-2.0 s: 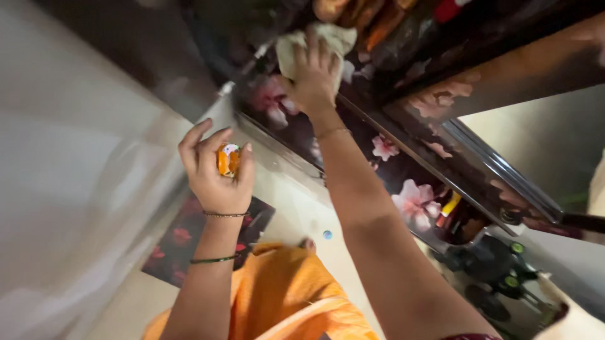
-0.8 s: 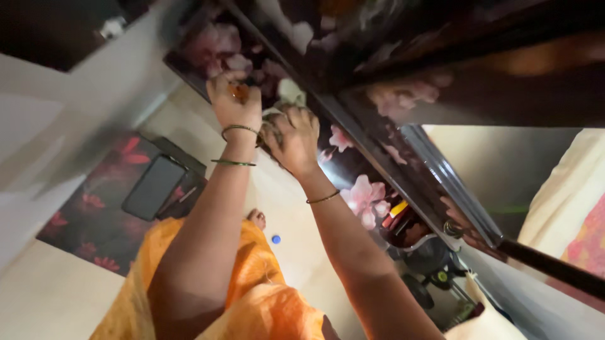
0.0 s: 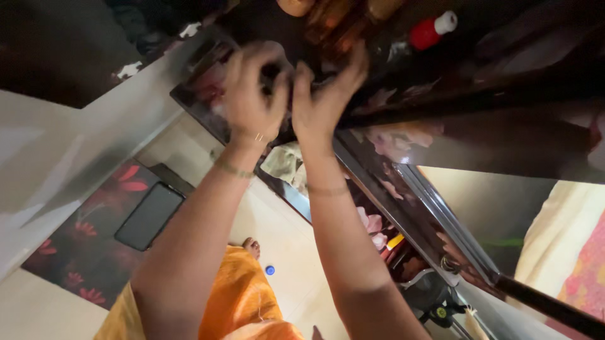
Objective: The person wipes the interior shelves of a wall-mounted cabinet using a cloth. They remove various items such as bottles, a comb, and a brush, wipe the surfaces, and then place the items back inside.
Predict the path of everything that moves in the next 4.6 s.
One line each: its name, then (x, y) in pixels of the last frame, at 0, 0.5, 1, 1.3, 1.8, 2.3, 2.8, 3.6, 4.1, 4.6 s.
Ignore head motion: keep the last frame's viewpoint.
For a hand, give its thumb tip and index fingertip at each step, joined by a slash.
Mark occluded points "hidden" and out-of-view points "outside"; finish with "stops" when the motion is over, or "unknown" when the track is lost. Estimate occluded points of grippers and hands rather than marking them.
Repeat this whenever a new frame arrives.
pale green cloth: (286, 164) (286, 164) (286, 164) (286, 164) (286, 164) (286, 164) (286, 164) (318, 138) (365, 60) hidden
small orange jar: (274, 114) (287, 117) stops
white powder bottle with peach cap: (296, 6) outside outside outside (288, 56) (255, 97) (247, 87) (251, 76) (246, 70) (246, 70)
amber bottle with gold cap: (326, 21) (349, 6) outside (359, 26) (340, 77) (285, 95) (277, 84) (275, 69) (273, 59) (273, 59)
amber bottle with gold cap: (364, 24) outside (398, 1) (395, 14) (375, 92) (310, 112) (295, 100) (293, 95) stops
left hand: (278, 77)/(271, 58) outside outside outside (307, 86)/(274, 46) (254, 118)/(250, 85) (234, 100)/(244, 65) (273, 110)/(216, 60) (275, 134)/(223, 102) (304, 145)/(292, 121)
right hand: (303, 67)/(360, 42) outside outside/(414, 0) (331, 10)/(411, 19) (323, 106)/(385, 89) (272, 124)/(317, 105) (260, 113)/(306, 93) (301, 157)/(317, 134) (336, 116)/(334, 93) unknown

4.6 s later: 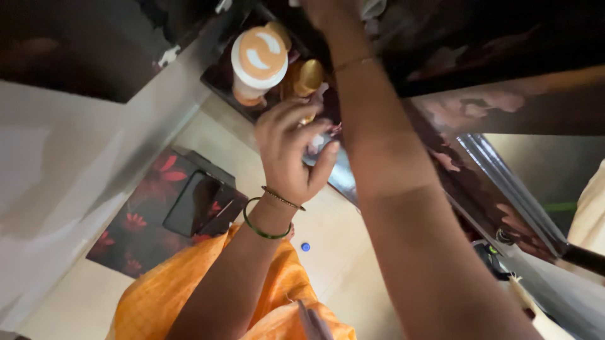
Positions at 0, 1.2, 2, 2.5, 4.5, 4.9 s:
pale green cloth: hidden hidden (380, 5) outside hidden hidden
clear bottle with red cap: hidden (350, 32) (286, 114) (232, 90) hidden hidden
left hand: (338, 136)/(322, 114) (354, 28)/outside (281, 125)/(236, 95) (226, 116)/(183, 85) (33, 281)/outside outside

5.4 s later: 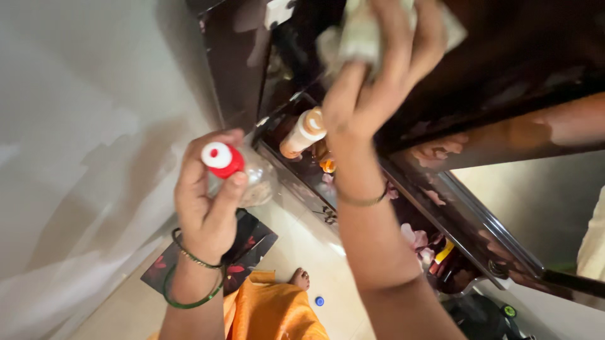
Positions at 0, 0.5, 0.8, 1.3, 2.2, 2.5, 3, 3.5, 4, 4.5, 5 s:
pale green cloth: (378, 33) (385, 5) (340, 24) (340, 66) (352, 135) (348, 140) (346, 186) (347, 193) stops
white powder bottle with peach cap: (303, 133) (303, 133) (303, 133) (303, 133) (303, 133) (303, 133) (276, 139) (259, 143) (362, 165) (371, 27) (359, 46)
clear bottle with red cap: (242, 174) (280, 175) (283, 153) (307, 107) (363, 47) (380, 60) (394, 63) (411, 66) stops
left hand: (244, 171)/(233, 145) (287, 169)/(278, 141) (280, 155)/(269, 132) (300, 136)/(275, 110) (377, 52)/(363, 25) (393, 66)/(379, 44) (316, 122)/(295, 88) (278, 153)/(245, 129) (306, 175)/(297, 148) (286, 150)/(280, 148) (292, 133)/(278, 98)
right hand: (345, 59)/(363, 12) outside (336, 35)/(360, 0) (325, 68)/(329, 47) (316, 136)/(331, 122) (324, 148)/(332, 131) (324, 197)/(332, 178) (285, 184)/(292, 159) (304, 172)/(315, 159) (349, 30)/(394, 16) unknown

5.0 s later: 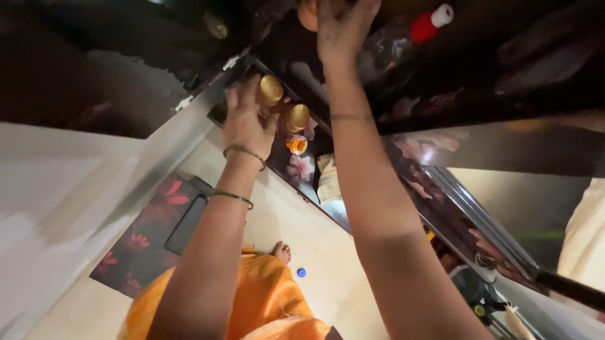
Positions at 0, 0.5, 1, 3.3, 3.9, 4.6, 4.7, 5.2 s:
white powder bottle with peach cap: (354, 19) (340, 39) hidden hidden hidden hidden hidden hidden
amber bottle with gold cap: (268, 96) (277, 118) (288, 125) hidden hidden hidden hidden hidden
amber bottle with gold cap: (294, 120) (318, 134) (353, 181) hidden hidden hidden hidden hidden
small blue balm jar: (302, 273) (302, 273) (302, 273) (302, 273) (302, 273) outside outside outside
left hand: (273, 116)/(258, 75) (282, 130)/(281, 103) (299, 134)/(281, 108) (318, 159)/(305, 159) (280, 325)/(280, 314) outside outside (269, 291)/(266, 275)

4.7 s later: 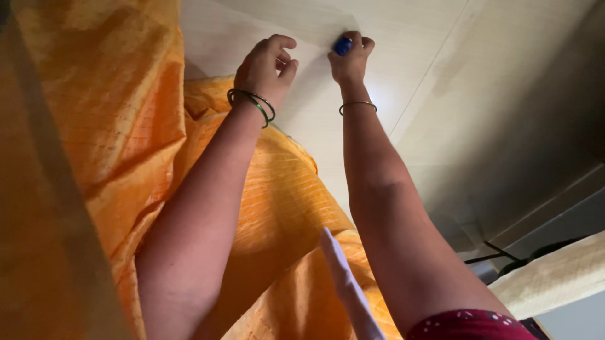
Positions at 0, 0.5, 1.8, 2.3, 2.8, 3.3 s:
small blue balm jar: (342, 45) (318, 11) outside outside outside outside
left hand: (295, 62)/(292, 45) outside outside outside outside outside
right hand: (333, 51)/(349, 31) outside outside outside outside outside

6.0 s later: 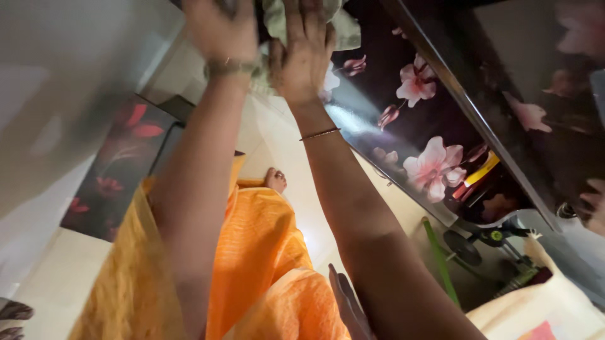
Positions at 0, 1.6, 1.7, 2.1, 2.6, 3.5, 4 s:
pale green cloth: (307, 28) outside outside (397, 47) (478, 166) (480, 177) hidden
dark glossy cabinet door: hidden outside outside outside (475, 84) (464, 60) hidden
left hand: outside outside outside (123, 72)/(101, 15) (445, 139)/(408, 61) (514, 110)/(467, 26) unknown
right hand: (278, 42)/outside outside outside (373, 97)/(387, 27) (435, 180)/(482, 143) (441, 191)/(478, 159) (489, 229)/(540, 210)

